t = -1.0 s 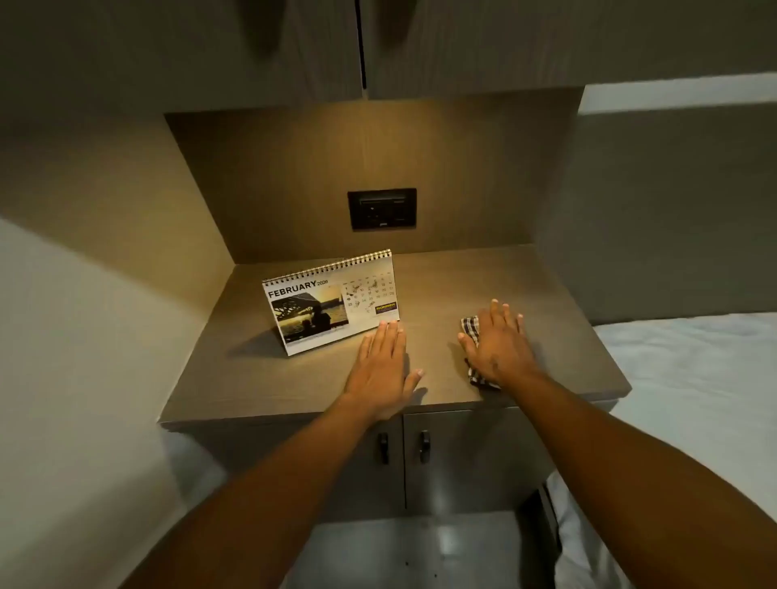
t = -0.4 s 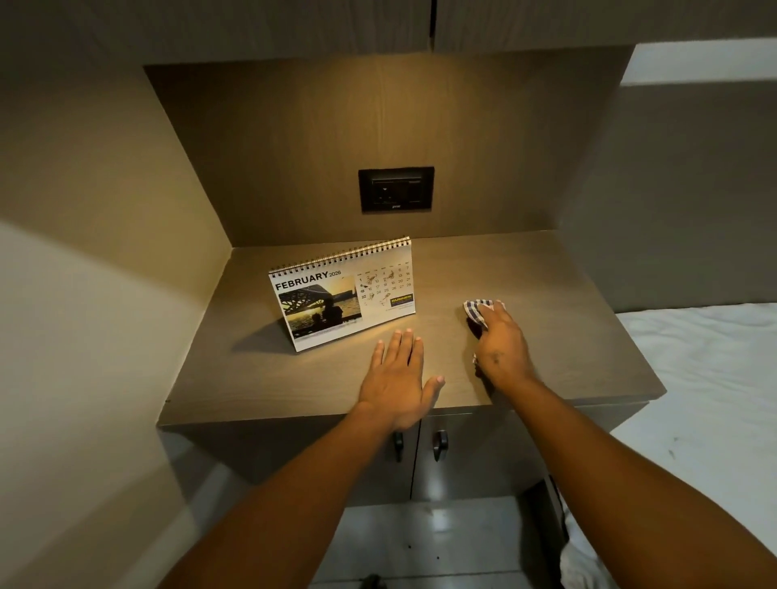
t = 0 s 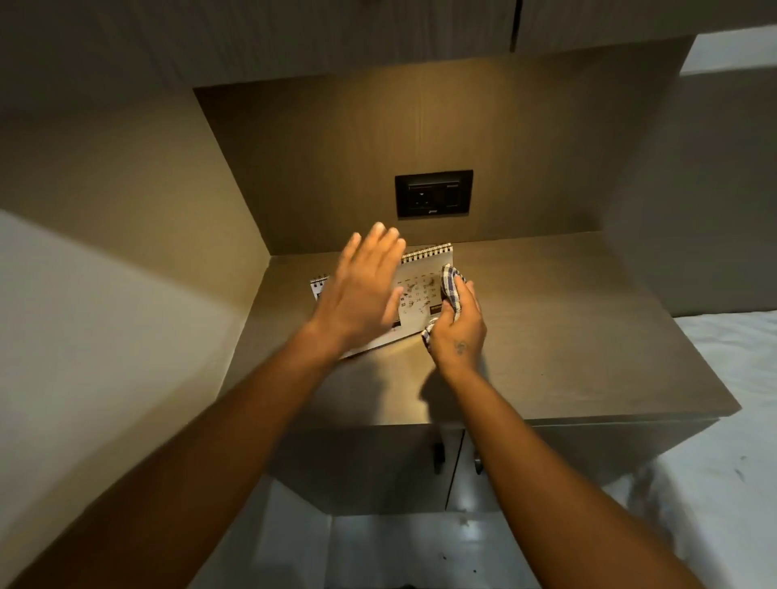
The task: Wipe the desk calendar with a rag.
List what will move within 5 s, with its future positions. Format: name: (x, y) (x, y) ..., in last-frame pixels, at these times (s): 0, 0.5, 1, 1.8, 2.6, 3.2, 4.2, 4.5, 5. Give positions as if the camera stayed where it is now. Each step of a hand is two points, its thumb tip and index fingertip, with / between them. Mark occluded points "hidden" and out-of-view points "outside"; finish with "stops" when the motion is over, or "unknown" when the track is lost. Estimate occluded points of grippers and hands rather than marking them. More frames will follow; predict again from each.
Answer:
spiral-bound desk calendar: (398, 298) (386, 297) (387, 295) (391, 287) (387, 290) stops
checkered rag: (447, 295) (424, 276) (425, 272) (381, 292) (395, 295) (378, 301) (420, 281) (459, 332) (415, 351)
left hand: (401, 290)/(400, 237) (377, 272)/(382, 254) (377, 275)/(379, 261) (377, 275)/(379, 254) (377, 274)/(378, 254) (376, 274)/(377, 255) (376, 275)/(379, 255) (376, 275)/(380, 249) (347, 252)/(308, 255)
right hand: (451, 308)/(459, 279) (417, 290)/(441, 267) (419, 292)/(443, 265) (369, 307)/(394, 282) (389, 318)/(408, 284) (372, 322)/(390, 288) (434, 296)/(449, 272) (460, 340)/(466, 309) (446, 228)/(449, 248)

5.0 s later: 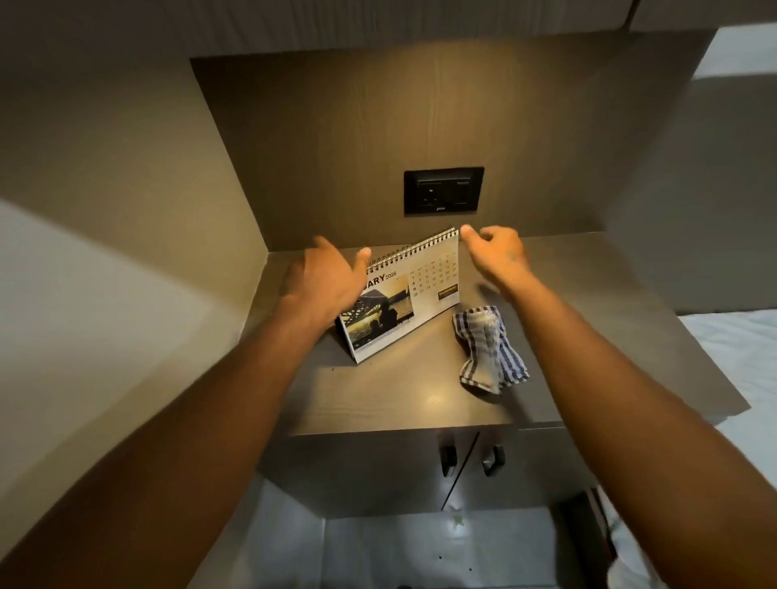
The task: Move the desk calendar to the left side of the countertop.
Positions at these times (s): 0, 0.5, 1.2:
spiral-bound desk calendar: (401, 294) (365, 290) (318, 275)
left hand: (362, 249)/(318, 251) (307, 246)/(295, 270) (256, 231)/(249, 252)
right hand: (465, 225)/(466, 246) (409, 233)/(415, 254) (358, 229)/(366, 244)

